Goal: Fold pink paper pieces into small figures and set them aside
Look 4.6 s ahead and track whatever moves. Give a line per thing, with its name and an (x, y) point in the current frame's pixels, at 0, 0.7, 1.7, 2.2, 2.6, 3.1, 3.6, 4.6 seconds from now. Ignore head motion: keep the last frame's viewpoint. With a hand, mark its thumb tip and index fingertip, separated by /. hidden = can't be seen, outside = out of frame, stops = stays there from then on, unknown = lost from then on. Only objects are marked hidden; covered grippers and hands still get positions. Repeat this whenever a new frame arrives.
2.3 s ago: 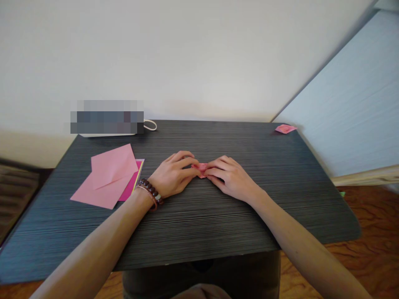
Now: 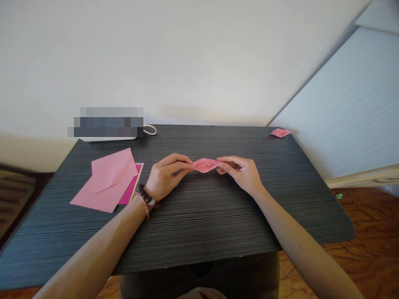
pink origami boat: (205, 165) (275, 144) (284, 142) stops
light pink paper sheet: (113, 169) (113, 169) (113, 169) (113, 169) (113, 169) (125, 169) (172, 166) (199, 169)
left hand: (191, 169)/(196, 168) (200, 174)/(204, 171) (200, 174)/(204, 173) (195, 175)/(199, 172) (156, 164)/(142, 149) (141, 163)/(139, 157) (184, 161)/(188, 153) (195, 164)/(198, 158)
right hand: (221, 166)/(217, 160) (288, 143)/(286, 142) (296, 141)/(296, 139) (242, 160)/(241, 156) (189, 172)/(185, 168) (191, 173)/(186, 168) (199, 158)/(190, 161) (211, 164)/(209, 159)

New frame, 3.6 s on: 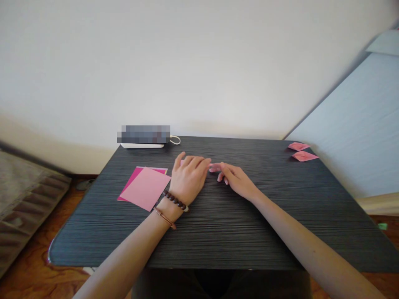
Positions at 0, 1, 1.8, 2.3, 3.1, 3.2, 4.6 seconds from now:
light pink paper sheet: (196, 171) (221, 173) (223, 177) (221, 169) stops
left hand: (208, 167)/(211, 160) (217, 170)/(219, 166) (213, 164)/(218, 168) (216, 167)/(217, 167) (217, 169)/(218, 170) stops
right hand: (221, 165)/(211, 168) (232, 172)/(229, 167) (236, 176)/(224, 171) (230, 172)/(229, 163) (229, 174)/(228, 168) stops

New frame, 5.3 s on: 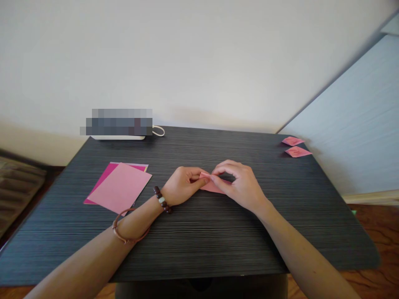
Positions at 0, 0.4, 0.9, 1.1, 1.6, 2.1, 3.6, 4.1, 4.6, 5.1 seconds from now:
light pink paper sheet: (214, 184) (214, 184) (215, 185) (216, 186) (218, 188) (218, 190) (206, 183) (207, 185) (218, 180) (207, 185)
left hand: (210, 180)/(213, 181) (212, 181)/(214, 181) (213, 182)/(214, 184) (213, 183)/(214, 185) (212, 183)/(217, 183) (212, 177)/(206, 190) (203, 171)/(204, 174) (201, 178)/(204, 179) (196, 169)/(199, 173) (202, 177)/(204, 179)
right hand: (213, 177)/(213, 178) (211, 180)/(213, 178) (215, 177)/(214, 179) (215, 177)/(214, 179) (215, 178)/(214, 180) (214, 180)/(214, 181) (212, 176)/(211, 180) (213, 179)/(213, 182) (225, 174)/(223, 177) (217, 179)/(213, 182)

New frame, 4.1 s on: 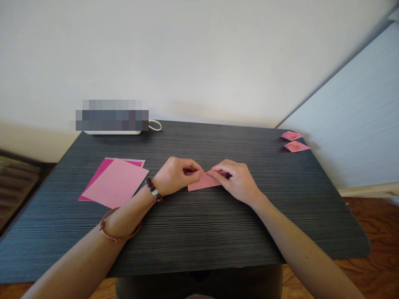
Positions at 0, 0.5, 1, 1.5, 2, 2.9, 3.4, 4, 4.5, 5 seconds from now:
light pink paper sheet: (205, 180) (216, 175) (205, 180) (204, 174) (220, 168) (221, 170) (205, 181) (204, 172) stops
left hand: (199, 173)/(202, 174) (194, 164)/(196, 168) (200, 172)/(202, 174) (198, 167)/(200, 169) (189, 164)/(194, 167) (191, 164)/(194, 168) (201, 171)/(202, 173) (198, 166)/(202, 166) (198, 171)/(208, 167) (197, 171)/(207, 167)
right hand: (211, 174)/(211, 176) (223, 169)/(221, 172) (215, 174)/(211, 177) (218, 167)/(213, 168) (228, 163)/(225, 166) (230, 163)/(227, 166) (216, 173)/(211, 175) (216, 168)/(215, 168) (217, 169)/(213, 166) (219, 176)/(209, 168)

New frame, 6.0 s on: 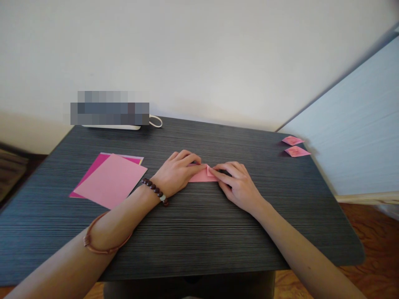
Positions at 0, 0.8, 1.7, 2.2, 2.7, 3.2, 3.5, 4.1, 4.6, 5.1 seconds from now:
light pink paper sheet: (203, 174) (202, 175) (205, 174) (209, 175) (207, 175) (205, 173) (206, 174) (207, 174) (208, 176) (212, 171)
left hand: (194, 170)/(207, 168) (194, 171)/(208, 167) (207, 172)/(206, 169) (208, 173)/(210, 169) (208, 174)/(210, 168) (207, 173)/(207, 165) (208, 174)/(206, 169) (207, 173)/(205, 171) (200, 174)/(205, 173) (207, 180)/(207, 174)
right hand: (219, 179)/(206, 170) (219, 181)/(206, 171) (221, 182)/(209, 172) (226, 183)/(217, 179) (224, 184)/(215, 177) (216, 182)/(211, 171) (216, 181)/(211, 171) (228, 185)/(220, 180) (218, 184)/(217, 168) (217, 188)/(215, 181)

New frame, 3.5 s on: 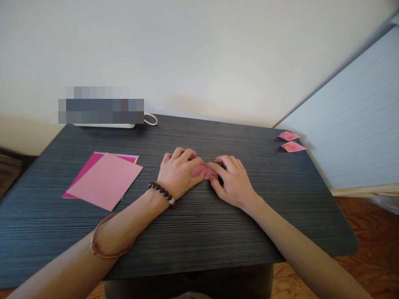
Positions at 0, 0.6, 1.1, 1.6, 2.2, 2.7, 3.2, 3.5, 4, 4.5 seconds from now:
light pink paper sheet: (203, 171) (203, 172) (204, 173) (208, 168) (208, 162) stops
left hand: (204, 171)/(203, 166) (204, 171)/(202, 168) (196, 171)/(201, 171) (203, 177)/(203, 171) (208, 175)/(204, 175) (205, 175)/(204, 175) (206, 178)/(208, 173) (204, 181)/(208, 174) (204, 181)/(209, 173) (204, 183)/(211, 174)
right hand: (213, 178)/(207, 168) (224, 182)/(216, 177) (214, 181)/(213, 165) (214, 185)/(211, 178) (221, 173)/(218, 173) (220, 175)/(216, 174) (219, 171)/(220, 171) (221, 170)/(220, 170) (220, 169)/(220, 172) (217, 168)/(220, 170)

